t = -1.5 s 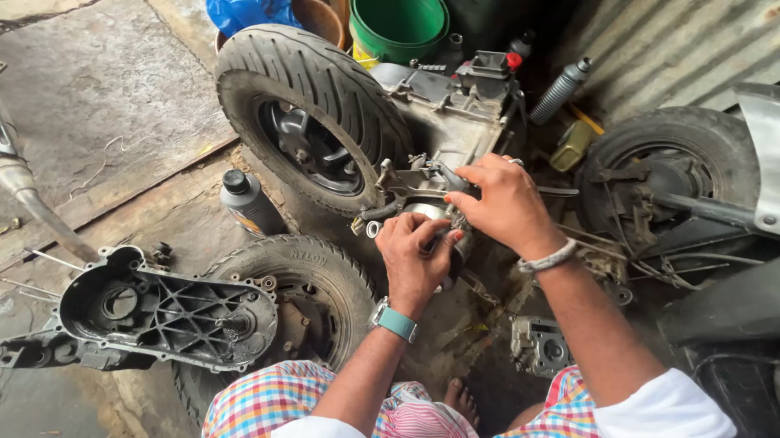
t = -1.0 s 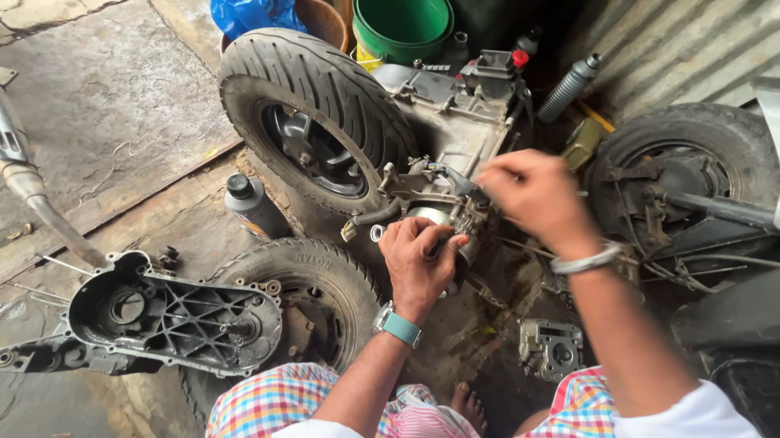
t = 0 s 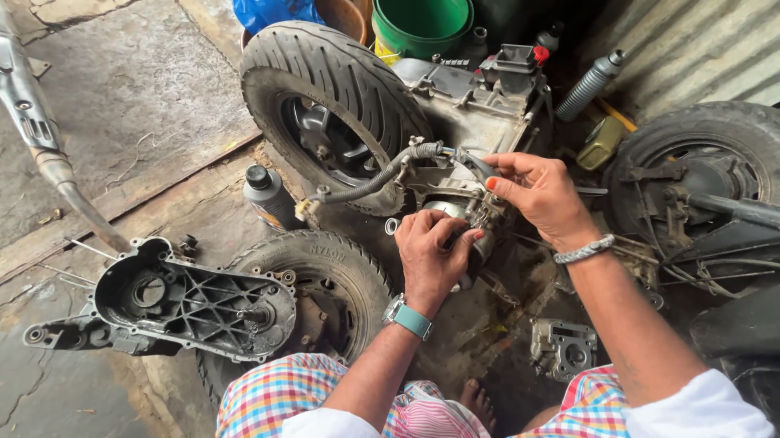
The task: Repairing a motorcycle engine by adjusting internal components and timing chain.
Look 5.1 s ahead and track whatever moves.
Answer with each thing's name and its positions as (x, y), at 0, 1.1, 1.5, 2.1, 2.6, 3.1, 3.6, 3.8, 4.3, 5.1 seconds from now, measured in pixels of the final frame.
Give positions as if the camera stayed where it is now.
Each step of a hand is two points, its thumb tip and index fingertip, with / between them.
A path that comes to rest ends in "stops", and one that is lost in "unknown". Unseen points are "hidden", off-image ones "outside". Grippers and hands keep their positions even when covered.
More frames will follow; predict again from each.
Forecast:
grey wiring harness with white connector: (390, 173) (389, 176) (397, 173) (411, 200) (416, 214) (436, 214) (443, 229) (442, 229) (455, 228) (454, 230)
left hand: (478, 233)/(463, 226) (469, 226)/(454, 218) (409, 189)/(404, 185) (406, 251)/(390, 256) (430, 236)/(425, 254) (442, 227)/(439, 255) (537, 302)/(537, 265) (532, 290)/(533, 265) (545, 314)/(548, 265) (550, 304)/(558, 265)
right hand: (489, 183)/(485, 157) (509, 183)/(504, 156) (508, 184)/(497, 160) (508, 173)/(496, 157) (486, 318)/(479, 296) (521, 326)/(497, 303) (576, 284)/(550, 260) (571, 286)/(544, 265) (570, 295)/(544, 267) (560, 298)/(566, 255)

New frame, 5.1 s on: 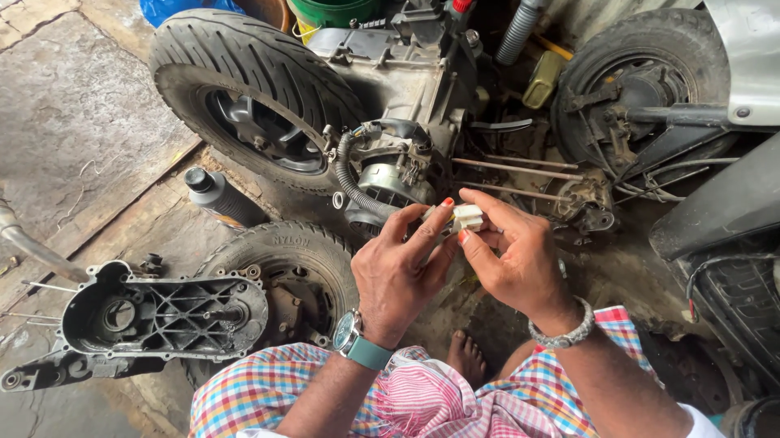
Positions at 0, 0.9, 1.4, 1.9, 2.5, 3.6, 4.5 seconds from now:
grey wiring harness with white connector: (352, 192) (351, 193) (349, 192) (350, 193) (356, 181) (352, 184) (335, 193)
left hand: (455, 241)/(448, 202) (444, 252)/(455, 207) (446, 247)/(450, 208) (451, 242)/(450, 207) (422, 238)/(421, 205) (357, 200)/(360, 211) (398, 236)/(373, 218)
right hand: (464, 233)/(463, 192) (473, 234)/(465, 193) (466, 230)/(469, 178) (468, 229)/(467, 178) (444, 247)/(439, 212) (447, 237)/(448, 213) (401, 296)/(405, 267)

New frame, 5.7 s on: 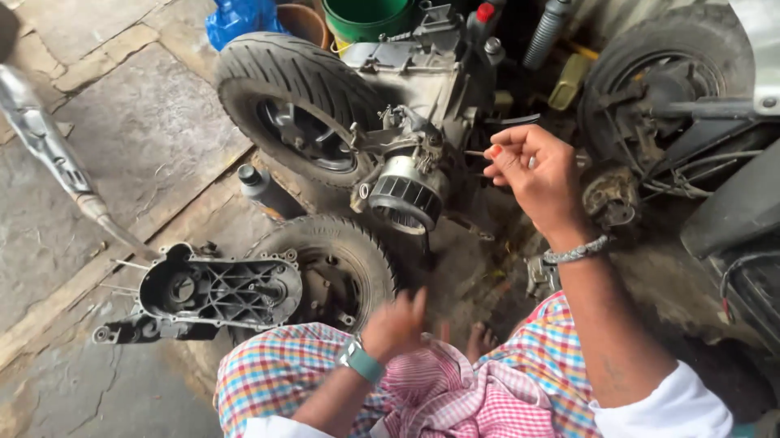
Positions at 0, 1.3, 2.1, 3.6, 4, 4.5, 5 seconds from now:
timing chain: hidden hidden hidden hidden hidden (492, 167) (516, 150)
pink checked cloth: (456, 393) (455, 423) stops
left hand: (438, 337)/(418, 307) outside (400, 217)/(353, 189) (429, 233)/(395, 194) stops
right hand: (497, 148)/(494, 142) (445, 174)/(446, 171) (572, 149)/(572, 144) (511, 172)/(512, 162) (488, 174)/(489, 163) (511, 174)/(513, 168) (562, 177)/(560, 171)

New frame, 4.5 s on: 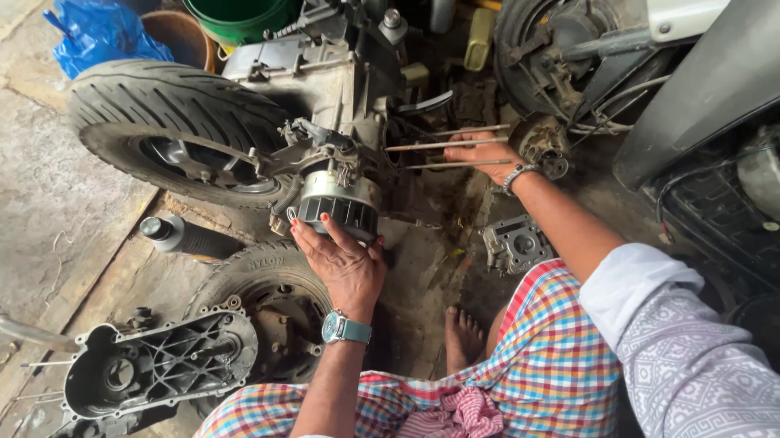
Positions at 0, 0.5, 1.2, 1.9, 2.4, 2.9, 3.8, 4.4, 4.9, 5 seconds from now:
silver flywheel with black cooling fan: (339, 207) (341, 213) (349, 224) (356, 223) (358, 221) (346, 219) (332, 217) (334, 217) (339, 208) (339, 203)
timing chain: (427, 151) (445, 129) (425, 126) (426, 131) (429, 130) (427, 128) (418, 123) stops
left hand: (377, 240)/(320, 215) (381, 241)/(323, 217) (382, 242)/(327, 219) (383, 238)/(322, 211) (383, 238)/(326, 210) (386, 236)/(322, 208) (326, 221)/(298, 222) (284, 226)/(326, 221) (380, 245)/(350, 215) (392, 247)/(377, 232)
right hand: (448, 153)/(448, 146) (498, 147)/(494, 141) (457, 98)/(461, 93) (450, 99)/(461, 98) (453, 103)/(464, 103) (451, 113)/(464, 111) (443, 113)/(448, 109) (442, 109)/(450, 115) stops

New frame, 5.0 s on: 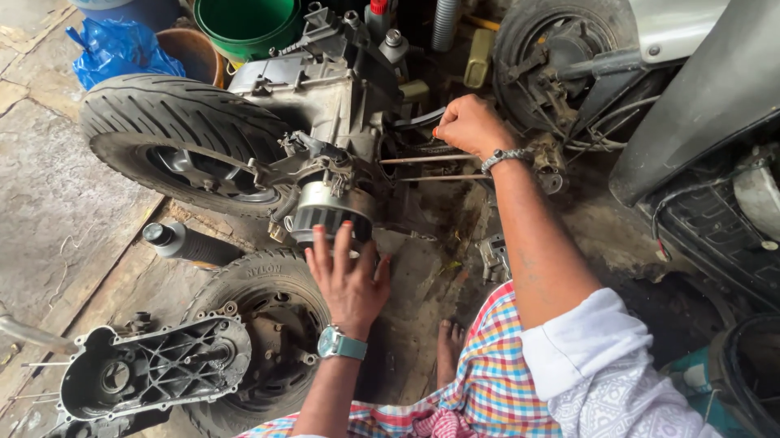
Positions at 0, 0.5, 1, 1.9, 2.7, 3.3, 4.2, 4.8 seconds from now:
silver flywheel with black cooling fan: (334, 215) (334, 218) (334, 223) (316, 228) (315, 229) (330, 226) stops
left hand: (386, 258)/(371, 244) (377, 256)/(345, 221) (289, 232)/(304, 233) (345, 243)/(279, 224) (357, 264)/(314, 232) (282, 240)/(333, 233) (384, 279)/(384, 275) (341, 237)/(290, 222)

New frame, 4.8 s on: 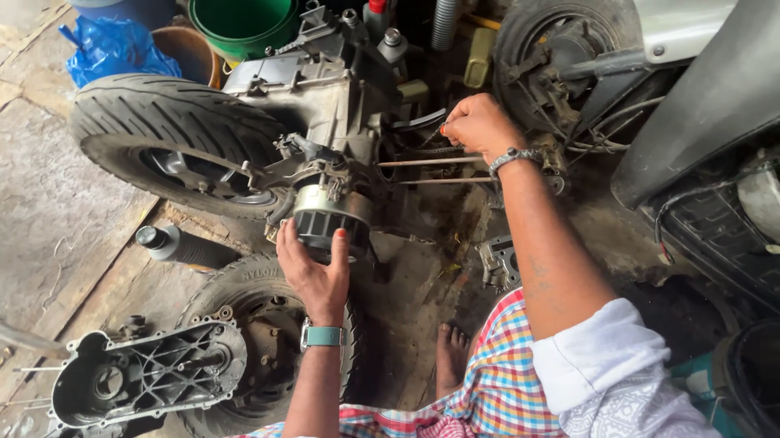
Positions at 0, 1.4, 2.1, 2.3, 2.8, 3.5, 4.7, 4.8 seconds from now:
metal connecting rod: hidden hidden (388, 166) (388, 166) (389, 164) (391, 161) (406, 173) (410, 172)
left hand: (341, 233)/(289, 217) (354, 219)/(296, 194) (355, 222)/(297, 196) (353, 221)/(295, 194) (352, 225)/(294, 198) (352, 228)/(293, 200) (332, 233)/(275, 221) (323, 230)/(269, 222)
right hand: (444, 127)/(448, 130) (523, 193)/(522, 183) (504, 228)/(499, 225) (495, 227)/(489, 226) (471, 182)/(464, 172) (404, 175)/(407, 164) (428, 171)/(427, 165) (432, 171)/(430, 161)

